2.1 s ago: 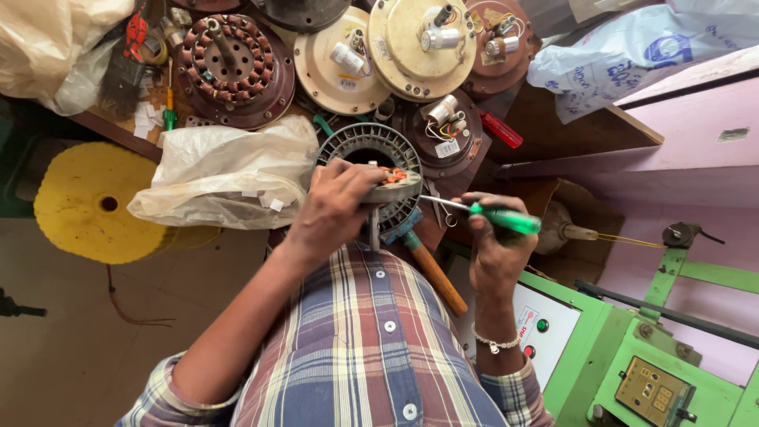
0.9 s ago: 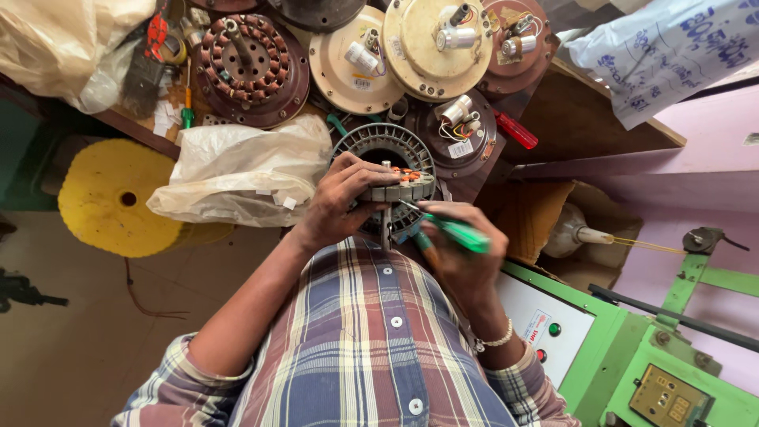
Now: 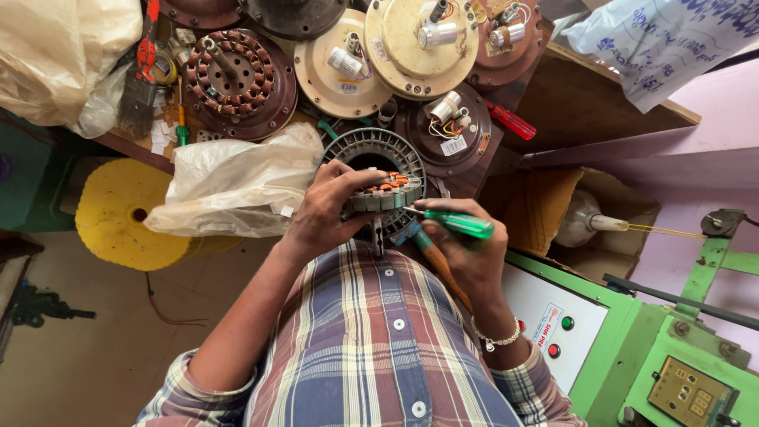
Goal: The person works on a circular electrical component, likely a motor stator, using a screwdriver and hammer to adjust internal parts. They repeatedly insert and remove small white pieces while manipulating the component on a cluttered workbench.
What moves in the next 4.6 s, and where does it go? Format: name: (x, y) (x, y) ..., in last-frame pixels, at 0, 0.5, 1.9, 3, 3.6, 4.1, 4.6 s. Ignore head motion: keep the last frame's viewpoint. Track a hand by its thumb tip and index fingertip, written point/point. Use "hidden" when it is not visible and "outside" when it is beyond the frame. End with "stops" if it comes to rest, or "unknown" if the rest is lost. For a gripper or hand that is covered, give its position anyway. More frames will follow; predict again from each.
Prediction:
green-handled screwdriver: (448, 219) (423, 249) (430, 237) (468, 218) (460, 230) (454, 230) (431, 221)
left hand: (383, 217)/(382, 181) (379, 213)/(374, 190) (382, 215)/(381, 189) (383, 213)/(394, 179) (386, 213)/(384, 184) (385, 209)/(384, 184) (389, 210)/(394, 170)
right hand: (423, 223)/(429, 206) (403, 239)/(408, 224) (410, 237)/(418, 218) (448, 221)/(455, 209) (438, 234)/(447, 218) (431, 229)/(439, 213) (409, 222)/(415, 202)

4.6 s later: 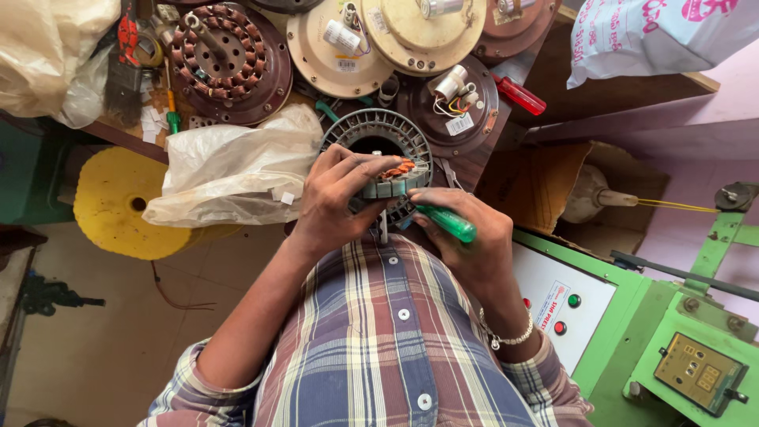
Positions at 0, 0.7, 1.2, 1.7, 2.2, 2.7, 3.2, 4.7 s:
small stator with copper windings: (387, 183) (388, 184) (370, 193) (380, 175) (375, 180) (397, 185) stops
green-handled screwdriver: (438, 216) (427, 231) (517, 222) (550, 200) (557, 185) (561, 185) (500, 182) (472, 184)
left hand: (392, 203)/(397, 161) (383, 205)/(398, 170) (365, 188)/(376, 166) (367, 184)/(377, 165) (362, 184)/(371, 166) (377, 214)/(387, 180) (393, 213)/(398, 172) (400, 213)/(415, 176)
right hand: (414, 217)/(420, 197) (410, 230)/(419, 208) (504, 231)/(499, 215) (574, 203)/(549, 183) (572, 183)/(555, 176) (577, 174)/(577, 165) (494, 183)/(501, 168) (456, 178)/(466, 172)

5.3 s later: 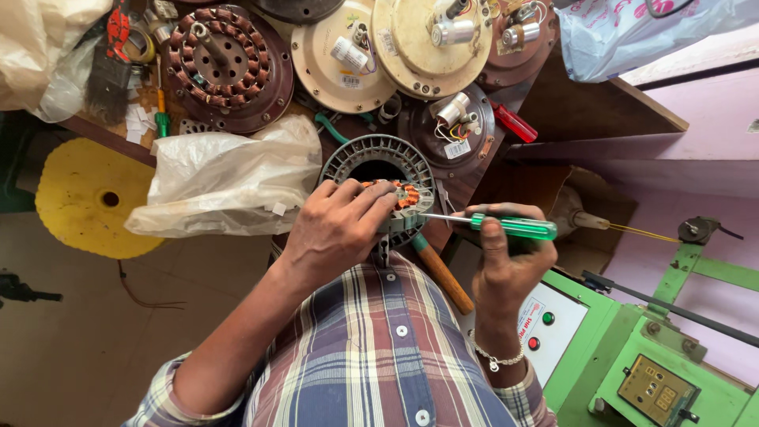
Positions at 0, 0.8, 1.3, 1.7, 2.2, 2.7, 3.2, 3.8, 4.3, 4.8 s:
green-handled screwdriver: (489, 223) (464, 214) (458, 230) (453, 219) (480, 218) (483, 221) (460, 211) (447, 210) (492, 211) (454, 219)
left hand: (377, 220)/(390, 191) (400, 236)/(409, 195) (397, 234)/(409, 199) (396, 236)/(410, 202) (380, 234)/(391, 189) (391, 233)/(403, 188) (395, 235)/(407, 196) (395, 237)/(404, 191) (383, 226)/(401, 189) (390, 239)/(403, 197)
right hand: (488, 220)/(491, 209) (445, 213)/(460, 199) (430, 226)/(450, 207) (429, 223)/(445, 207) (464, 212)/(474, 202) (468, 221)/(480, 206) (434, 213)/(449, 191) (433, 211)/(448, 197) (482, 212)/(488, 196) (428, 220)/(444, 200)

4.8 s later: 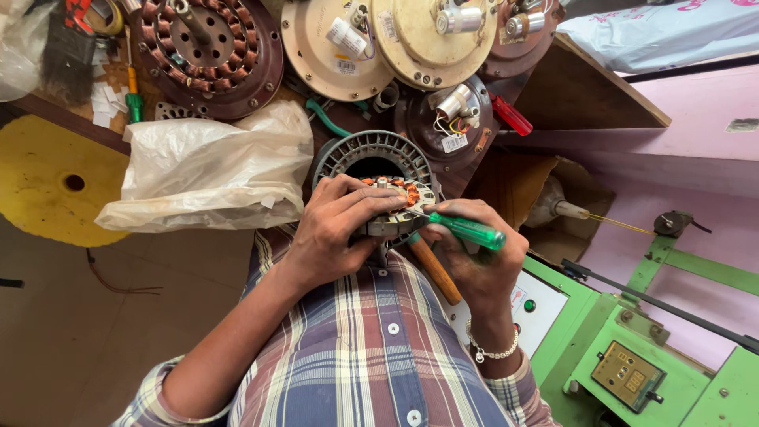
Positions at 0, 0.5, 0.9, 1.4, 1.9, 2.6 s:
small stator with copper windings: (387, 205) (389, 207) (382, 208) (384, 211) (386, 211) (492, 284)
green-handled screwdriver: (453, 224) (442, 231) (485, 231) (449, 232) (438, 248) (558, 249)
left hand: (384, 240)/(400, 199) (388, 236)/(404, 200) (377, 232)/(388, 196) (378, 246)/(394, 193) (374, 239)/(398, 202) (523, 369)/(541, 317)
right hand: (426, 224)/(444, 204) (412, 228)/(433, 210) (466, 227)/(480, 207) (426, 230)/(442, 210) (407, 235)/(426, 218) (564, 253)/(556, 232)

